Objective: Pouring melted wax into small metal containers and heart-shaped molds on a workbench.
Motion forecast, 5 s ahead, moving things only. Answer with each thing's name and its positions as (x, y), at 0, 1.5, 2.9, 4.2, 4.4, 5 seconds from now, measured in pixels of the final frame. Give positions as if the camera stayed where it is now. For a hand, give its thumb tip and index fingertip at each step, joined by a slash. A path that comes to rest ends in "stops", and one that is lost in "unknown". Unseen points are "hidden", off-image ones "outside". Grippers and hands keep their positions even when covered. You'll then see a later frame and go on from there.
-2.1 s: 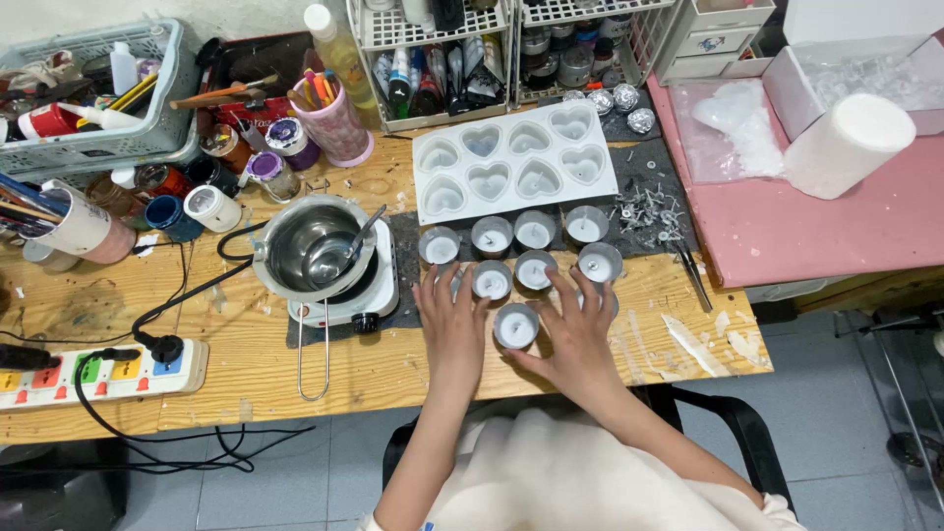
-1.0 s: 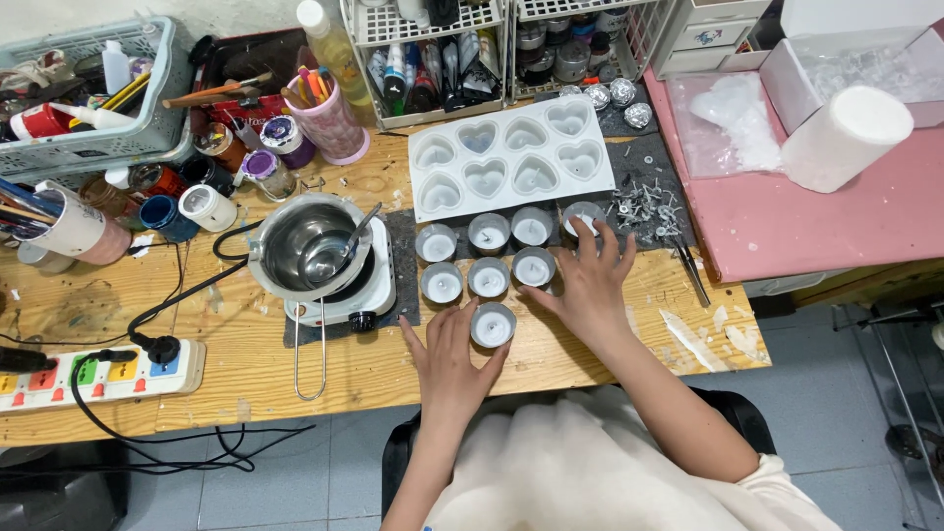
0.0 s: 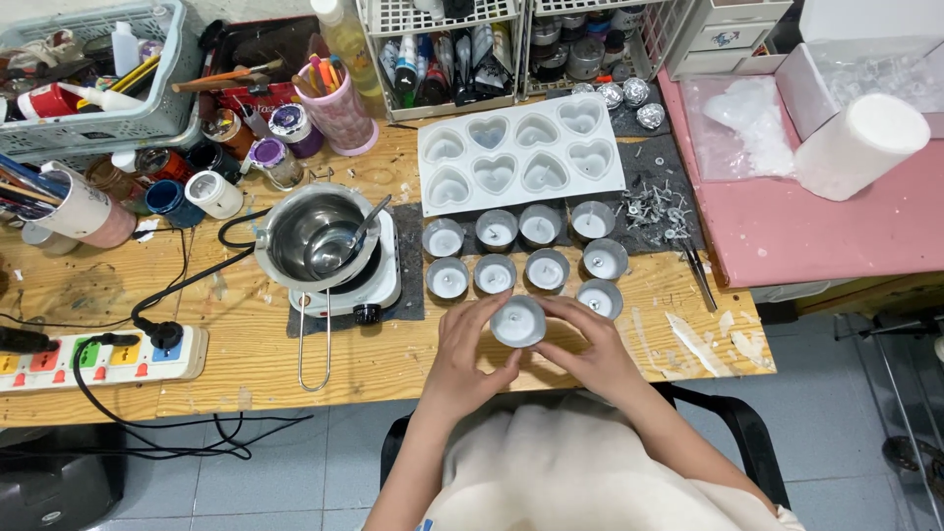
small metal tealight cup: (518, 322) (507, 331) (476, 327) (499, 324) stops
small metal tealight cup: (597, 301) (597, 301) (593, 299) (561, 319) stops
left hand: (518, 358)/(503, 297) (524, 359)/(491, 292) (504, 350)/(467, 286) (520, 353)/(486, 290) (501, 340)/(473, 295) (466, 318)/(459, 299)
right hand: (537, 350)/(538, 302) (512, 357)/(520, 311) (578, 321)/(621, 288) (551, 350)/(586, 291) (596, 300)/(627, 274) (583, 286)/(611, 247)

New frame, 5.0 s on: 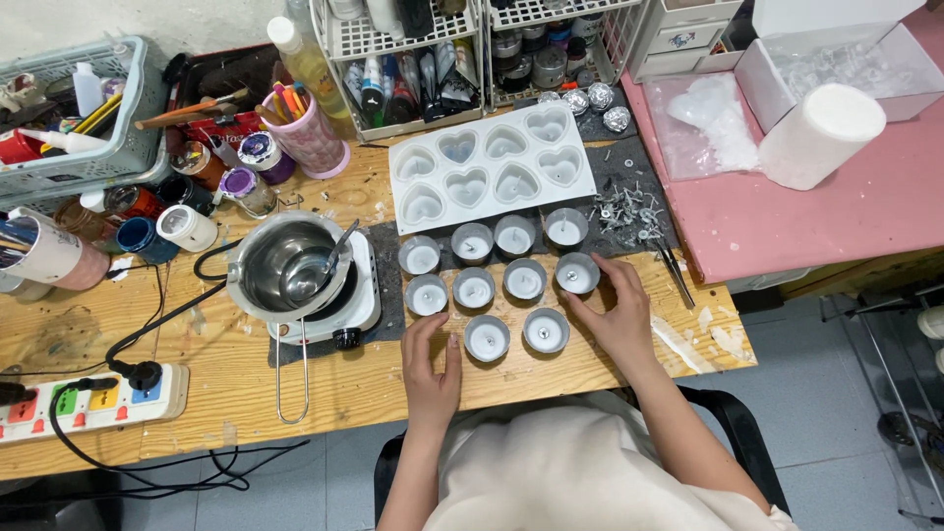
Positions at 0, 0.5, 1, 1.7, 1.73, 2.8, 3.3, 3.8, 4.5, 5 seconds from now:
small metal tealight cup: (513, 236) (513, 236) (517, 237) (535, 224) (536, 224) (518, 232) stops
left hand: (454, 337)/(445, 318) (475, 280)/(451, 252) (490, 262)/(457, 221) (489, 263)/(462, 229) (489, 263)/(461, 228) (496, 257)/(470, 222) (536, 277)/(523, 249) (530, 281)/(516, 253) (435, 194)/(419, 181) (393, 173)/(388, 181)
right hand: (569, 296)/(594, 255) (530, 263)/(554, 223) (512, 262)/(533, 224) (529, 249)/(546, 216) (529, 248)/(546, 214) (576, 243)/(600, 199) (567, 254)/(585, 218) (559, 248)/(584, 206) (596, 155)/(604, 148) (567, 140)/(577, 144)

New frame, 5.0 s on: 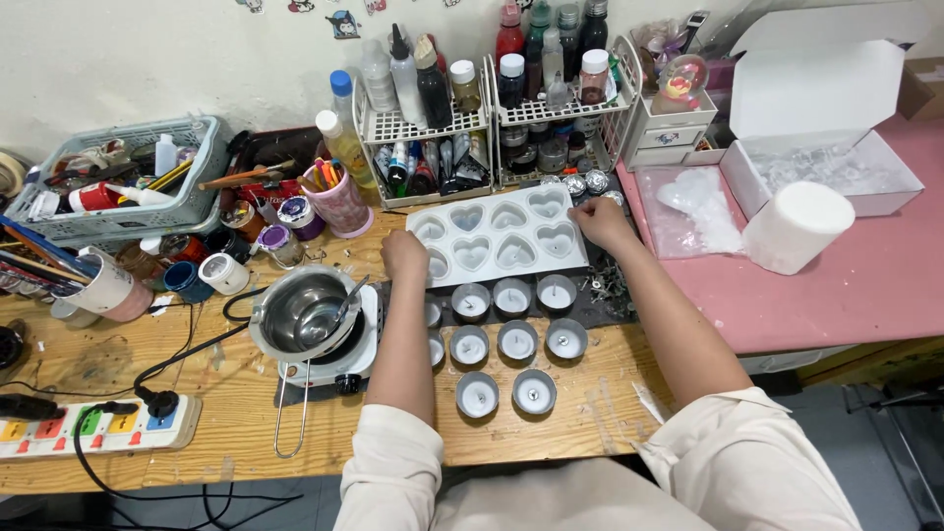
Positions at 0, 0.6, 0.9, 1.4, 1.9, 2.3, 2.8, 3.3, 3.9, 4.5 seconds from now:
steel melting pot with wire handle: (307, 313) (307, 313) (307, 313) (307, 313) (307, 313) (307, 313) (307, 313) (325, 296) (332, 293) (413, 282)
metal spoon: (342, 308) (342, 308) (342, 308) (342, 308) (342, 308) (342, 308) (342, 308) (342, 308) (320, 285) (430, 279)
left hand: (410, 234)/(405, 241) (401, 224)/(397, 226) (401, 222)/(397, 222) (399, 230)/(399, 229) (433, 229)/(414, 215) (486, 278)/(483, 254) (395, 377)/(384, 347) (324, 378)/(333, 386) (341, 380)/(342, 391) (408, 386)/(404, 392)
right hand: (569, 212)/(580, 216) (575, 201)/(580, 201) (579, 199)/(583, 197) (573, 212)/(579, 212) (554, 237)/(565, 226) (557, 236)/(567, 229) (564, 219)/(572, 215) (410, 265)/(409, 250) (352, 282)/(338, 272) (471, 234)/(462, 245)

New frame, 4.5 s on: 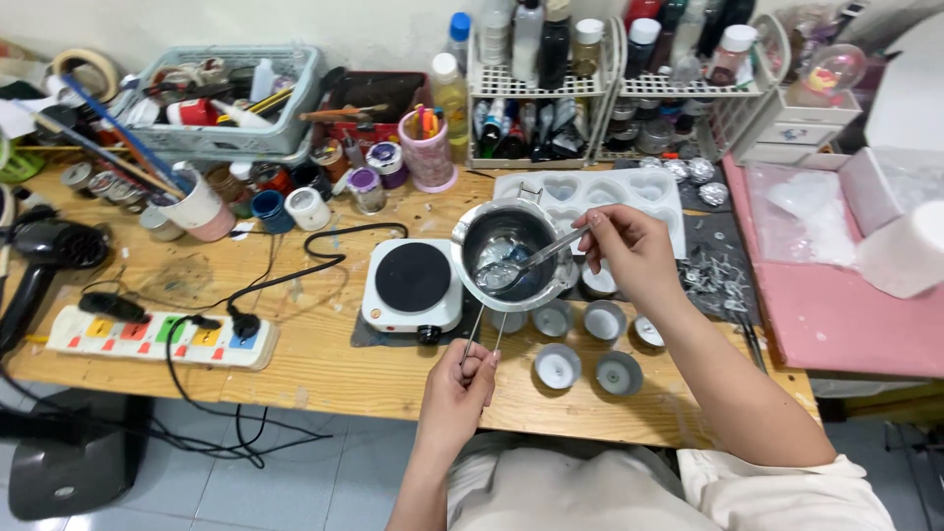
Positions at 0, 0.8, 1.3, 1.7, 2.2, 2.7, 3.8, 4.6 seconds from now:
steel melting pot with wire handle: (509, 255) (594, 234) (556, 229) (553, 231) (552, 232) (555, 236) (496, 232) (483, 240)
metal spoon: (540, 255) (703, 213) (722, 204) (727, 198) (730, 194) (609, 220) (667, 194) (631, 176)
left hand: (497, 359)/(491, 364) (576, 322)/(570, 331) (545, 317)/(542, 327) (543, 318)/(539, 328) (541, 320)/(537, 328) (542, 328)/(539, 334) (494, 324)/(492, 333) (484, 339)/(481, 345)
right hand: (593, 216)/(578, 226) (783, 184)/(762, 192) (785, 183)/(770, 189) (776, 181)/(763, 183) (778, 188)/(768, 188) (650, 216)/(643, 212) (724, 174)/(709, 179) (718, 157)/(699, 162)

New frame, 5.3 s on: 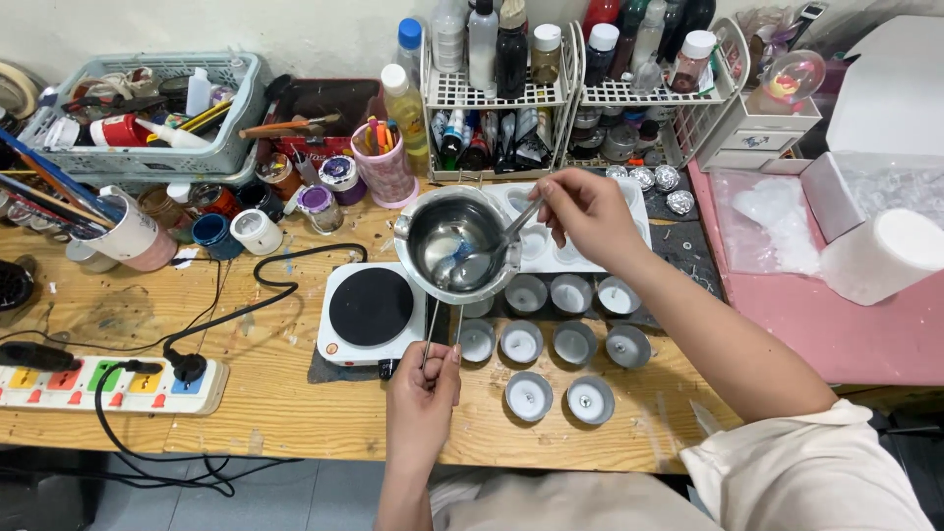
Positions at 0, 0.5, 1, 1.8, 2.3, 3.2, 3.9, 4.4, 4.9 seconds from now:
steel melting pot with wire handle: (456, 245) (467, 224) (473, 224) (473, 234) (478, 235) (457, 281) (464, 316) (490, 324) (497, 327)
metal spoon: (503, 240) (524, 195) (578, 176) (617, 170) (615, 167) (509, 286) (534, 317) (578, 330) (669, 343)
left hand: (457, 353)/(455, 360) (465, 322)/(463, 332) (470, 320)/(467, 327) (469, 329)/(469, 336) (473, 329)/(473, 338) (449, 395)/(443, 402) (454, 433)/(450, 440) (472, 440)/(470, 448) (479, 442)/(478, 445)
right hand: (547, 186)/(535, 199) (574, 151)/(559, 162) (638, 134)/(623, 144) (651, 164)/(642, 164) (696, 151)/(676, 154) (567, 253)/(550, 259) (598, 290)/(578, 291) (659, 304)/(637, 304) (762, 332)/(740, 331)

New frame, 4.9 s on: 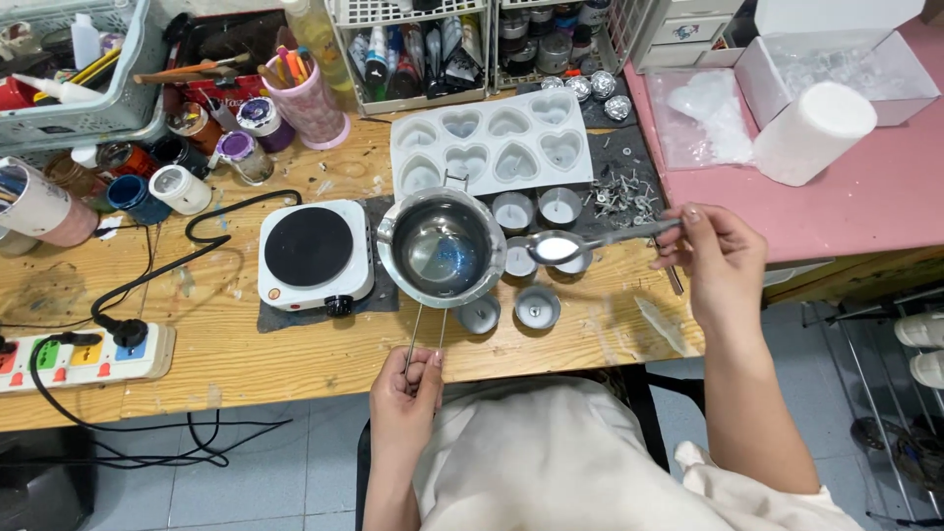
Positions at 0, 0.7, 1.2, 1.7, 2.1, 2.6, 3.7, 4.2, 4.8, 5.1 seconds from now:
steel melting pot with wire handle: (441, 248) (441, 246) (472, 249) (504, 255) (501, 257) (446, 248) (472, 258) (465, 261) (399, 261) (378, 262)
metal spoon: (608, 237) (629, 245) (629, 231) (551, 267) (563, 269) (600, 269) (523, 255) (519, 262) (546, 251) (536, 263)
left hand: (437, 358)/(437, 363) (439, 357)/(438, 360) (460, 359)/(458, 366) (484, 369)/(478, 375) (482, 369)/(475, 375) (439, 362)/(436, 366) (459, 371)/(454, 378) (455, 374)/(451, 380) (405, 377)/(403, 379) (390, 379)/(386, 380)
right hand: (691, 211)/(672, 214) (671, 258)/(664, 255) (725, 238)/(703, 236) (603, 268)/(596, 267) (639, 238)/(621, 242) (678, 242)/(659, 247) (573, 256)/(566, 253) (579, 226)/(564, 234) (617, 213)/(601, 220) (591, 244)/(582, 245)

